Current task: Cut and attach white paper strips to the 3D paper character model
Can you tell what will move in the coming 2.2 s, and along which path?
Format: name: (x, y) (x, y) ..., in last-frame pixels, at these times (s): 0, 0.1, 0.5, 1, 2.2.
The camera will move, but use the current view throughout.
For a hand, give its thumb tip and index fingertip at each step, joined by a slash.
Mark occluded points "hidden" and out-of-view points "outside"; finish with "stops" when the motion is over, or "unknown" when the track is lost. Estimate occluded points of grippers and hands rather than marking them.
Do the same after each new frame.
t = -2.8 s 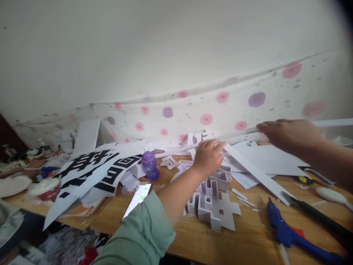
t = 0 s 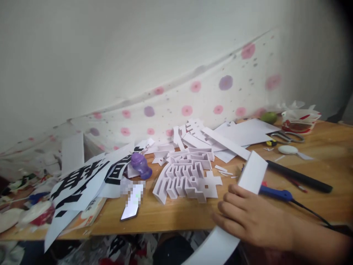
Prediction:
short white paper strip: (234, 217) (232, 222) (222, 229) (203, 231) (182, 232)
right hand: (224, 223)/(212, 220) (219, 230)/(208, 226) (205, 251)/(195, 246) (225, 193)/(219, 188) (208, 167)/(206, 162)

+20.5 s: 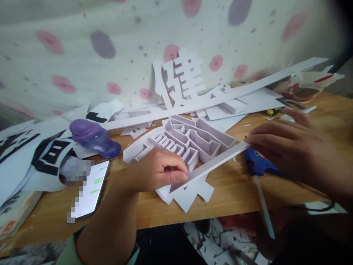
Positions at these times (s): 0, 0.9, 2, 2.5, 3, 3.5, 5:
short white paper strip: (212, 163) hidden (158, 212) (153, 224) (154, 226) (156, 225) (149, 217)
3D paper character model: (179, 155) (179, 155) (189, 159) (186, 157) stops
black craft knife: (325, 157) (325, 157) (325, 157) (325, 157) (325, 157) (325, 157) (319, 152)

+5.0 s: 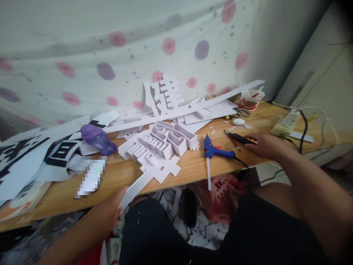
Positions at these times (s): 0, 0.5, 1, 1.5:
black craft knife: (245, 141) (226, 157) (190, 186) (163, 197)
left hand: (123, 208)/(134, 191) (120, 210)/(131, 190) (122, 209)/(132, 193) (122, 209)/(131, 198)

